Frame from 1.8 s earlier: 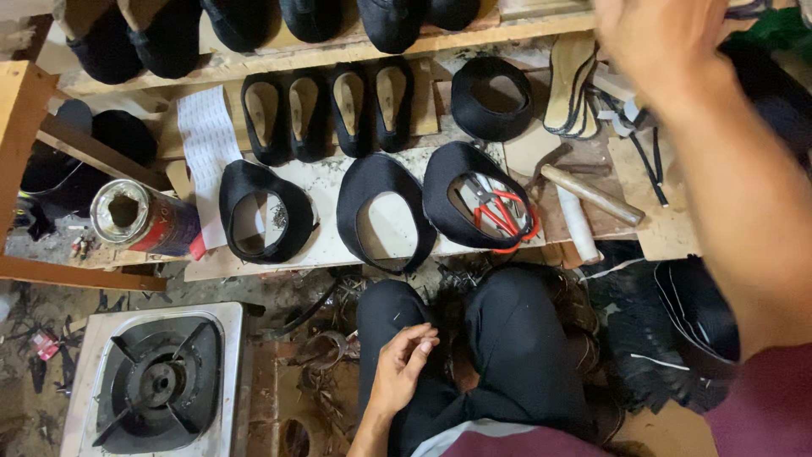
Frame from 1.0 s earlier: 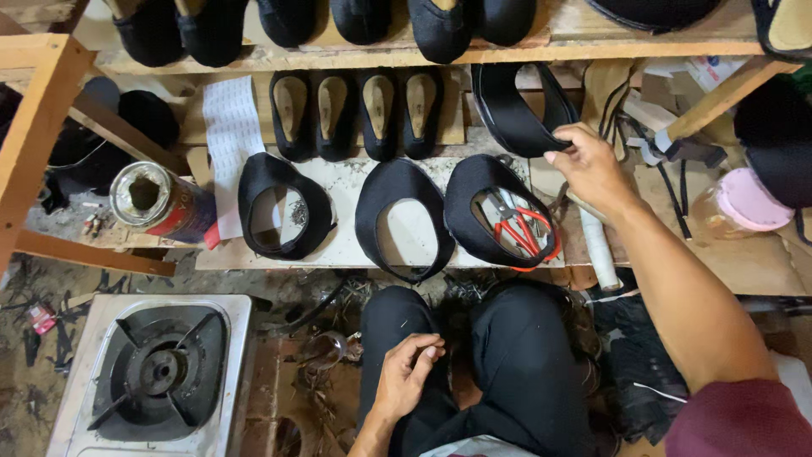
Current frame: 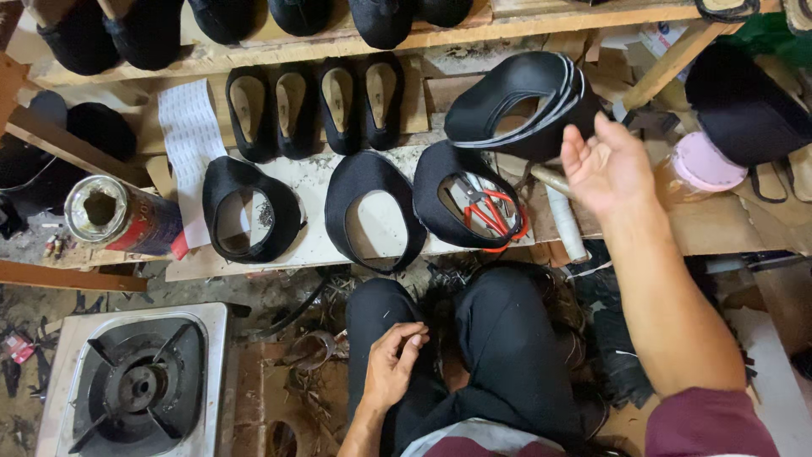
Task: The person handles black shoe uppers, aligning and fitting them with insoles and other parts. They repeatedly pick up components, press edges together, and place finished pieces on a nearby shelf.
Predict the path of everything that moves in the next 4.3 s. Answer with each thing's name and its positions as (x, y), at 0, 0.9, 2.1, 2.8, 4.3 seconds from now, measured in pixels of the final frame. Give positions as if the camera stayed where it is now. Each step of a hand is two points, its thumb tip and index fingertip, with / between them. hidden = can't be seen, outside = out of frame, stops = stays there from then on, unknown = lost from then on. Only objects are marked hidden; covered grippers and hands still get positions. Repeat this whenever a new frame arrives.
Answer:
stack of black shoe uppers: (523, 107) (468, 225) (376, 223) (430, 254) (463, 95)
left hand: (416, 338)/(422, 329) (454, 294)/(464, 262) (356, 257)/(376, 228) (371, 280)/(412, 280) (383, 319)/(388, 318)
right hand: (601, 116)/(596, 119) (528, 312)/(528, 296) (596, 310)/(594, 299) (473, 342)/(484, 308) (465, 231)/(463, 211)

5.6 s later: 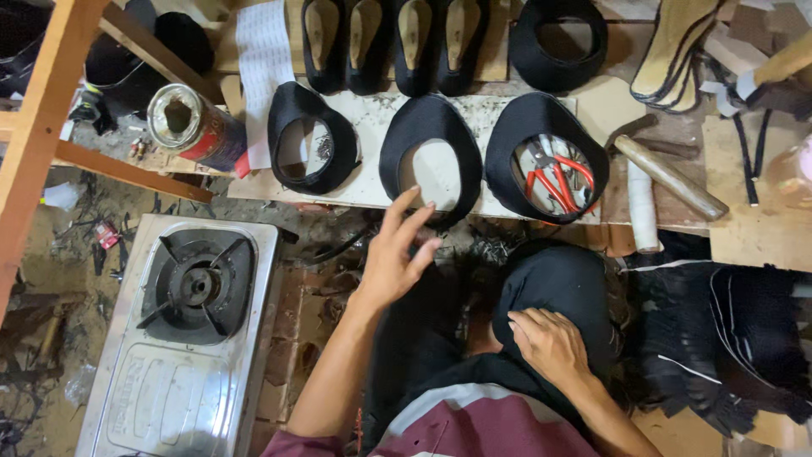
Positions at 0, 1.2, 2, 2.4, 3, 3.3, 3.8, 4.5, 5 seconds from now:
black shoe upper: (546, 159) (546, 159) (546, 159) (546, 159) (565, 167) (653, 192) (637, 223) (565, 216) (436, 297)
clear plastic glue jar: (793, 175) (793, 175) (779, 263) (538, 308) (472, 235) (514, 194) (531, 184) stops
round pink lid: (807, 161) (807, 161) (791, 255) (539, 298) (475, 224) (516, 181) (531, 175) stops
left hand: (431, 240)/(425, 207) (461, 277)/(461, 256) (531, 304)/(529, 262) (534, 350)/(497, 253) (480, 259)/(424, 195) (511, 215)/(457, 151) (498, 224)/(439, 165) (512, 280)/(502, 239) (492, 267)/(501, 275)
right hand: (514, 326)/(513, 314) (792, 227)/outside (727, 271)/outside (512, 339)/(569, 261) (610, 246)/(614, 231) (685, 286)/(702, 272) (707, 299)/(710, 289) (679, 288)/(658, 271) (549, 300)/(523, 296)

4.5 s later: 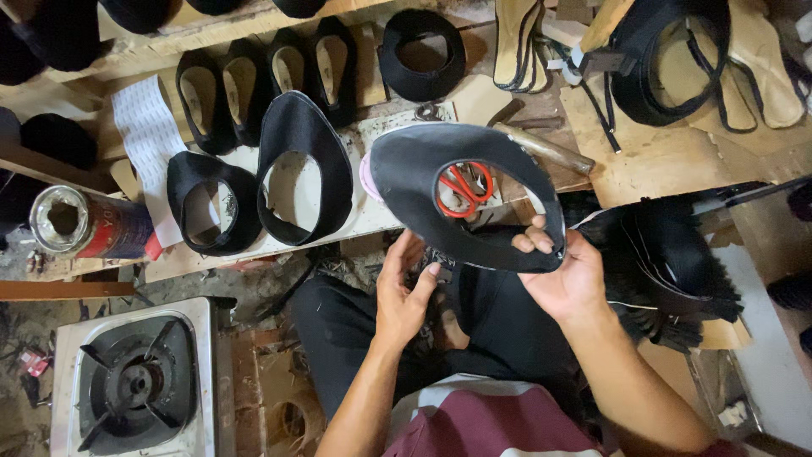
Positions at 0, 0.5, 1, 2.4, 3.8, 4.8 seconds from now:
black shoe upper: (467, 197) (380, 306) (392, 311) (378, 283) (381, 265) (331, 345)
round pink lid: (368, 175) (368, 175) (368, 175) (378, 167) (443, 131) (503, 83)
left hand: (433, 268)/(415, 234) (415, 262)/(426, 266) (397, 269)/(396, 256) (395, 228)/(401, 225) (389, 229)/(391, 228) (368, 296)/(365, 306)
right hand: (564, 229)/(545, 221) (474, 275)/(451, 279) (448, 288)/(452, 275) (377, 195)/(363, 147) (441, 108)/(431, 107) (535, 39)/(489, 61)

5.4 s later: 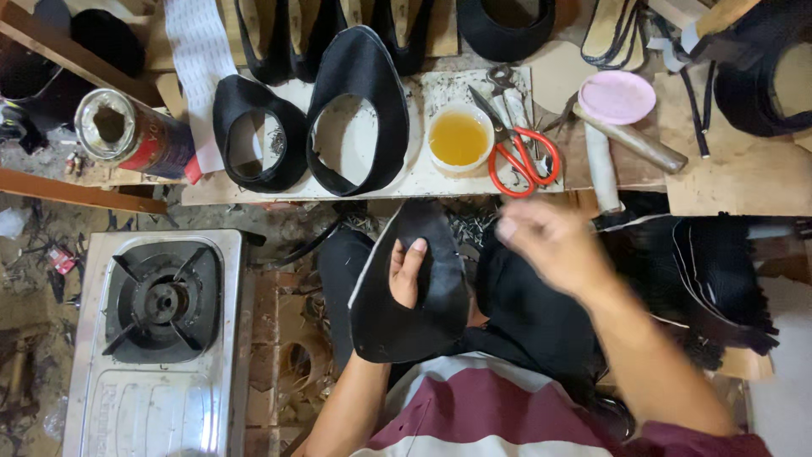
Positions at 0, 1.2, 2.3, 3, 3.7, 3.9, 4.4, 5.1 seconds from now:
black shoe upper: (409, 284) (399, 337) (381, 311) (376, 279) (368, 232) (379, 232) (409, 250) (367, 246)
left hand: (420, 241)/(424, 222) (447, 306)/(442, 314) (434, 292)/(435, 270) (404, 266)/(399, 239) (412, 238)/(413, 206) (426, 238)/(428, 205) (425, 247)/(431, 209) (393, 240)/(383, 202)
right hand: (518, 222)/(515, 210) (464, 312)/(466, 304) (464, 282)/(469, 268) (446, 193)/(458, 142) (476, 216)/(467, 199) (479, 235)/(441, 217) (485, 249)/(447, 239) (471, 192)/(464, 166)

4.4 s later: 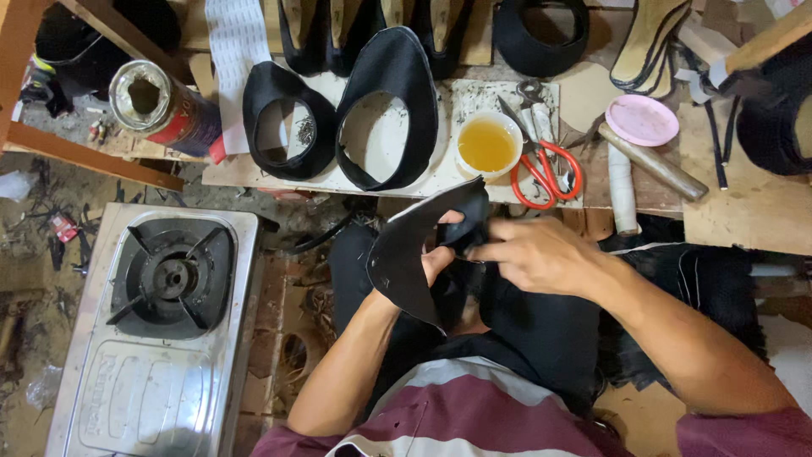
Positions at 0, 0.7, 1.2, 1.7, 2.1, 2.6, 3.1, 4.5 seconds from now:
black shoe upper: (425, 254) (385, 245) (377, 253) (395, 255) (432, 264) (406, 261) (422, 256) (400, 304)
left hand: (441, 252)/(451, 216) (410, 243)/(405, 204) (409, 244)/(402, 209) (427, 240)/(422, 202) (443, 245)/(443, 210) (427, 239)/(431, 202) (427, 237)/(414, 201) (430, 272)/(432, 257)
right hand: (501, 260)/(465, 246) (493, 203)/(489, 177) (493, 203)/(498, 159) (485, 259)/(459, 238) (481, 277)/(449, 260) (489, 273)/(455, 259) (492, 262)/(491, 227) (471, 195)/(490, 156)

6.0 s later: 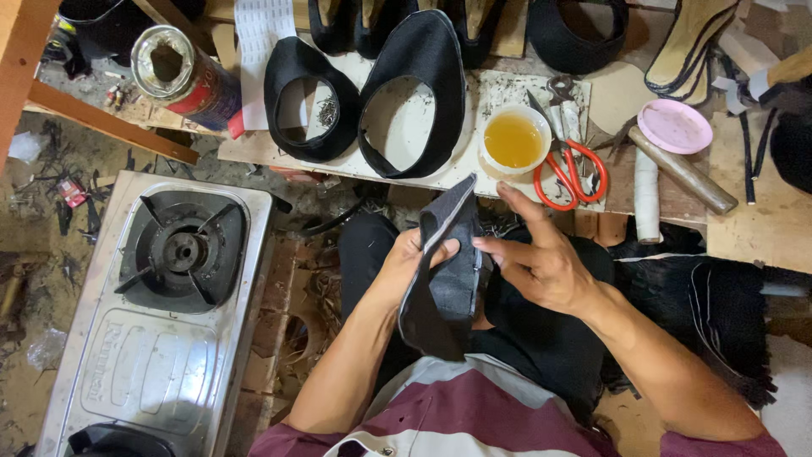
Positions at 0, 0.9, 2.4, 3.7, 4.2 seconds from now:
black shoe upper: (441, 269) (443, 261) (435, 288) (385, 283) (416, 289)
left hand: (455, 245)/(468, 230) (456, 235)/(467, 229) (451, 227)/(459, 227) (408, 211)/(418, 212) (438, 205)/(458, 204)
right hand: (500, 255)/(478, 239) (499, 243)/(482, 231) (502, 263)/(478, 245) (507, 180)/(522, 161) (497, 249)/(471, 235)

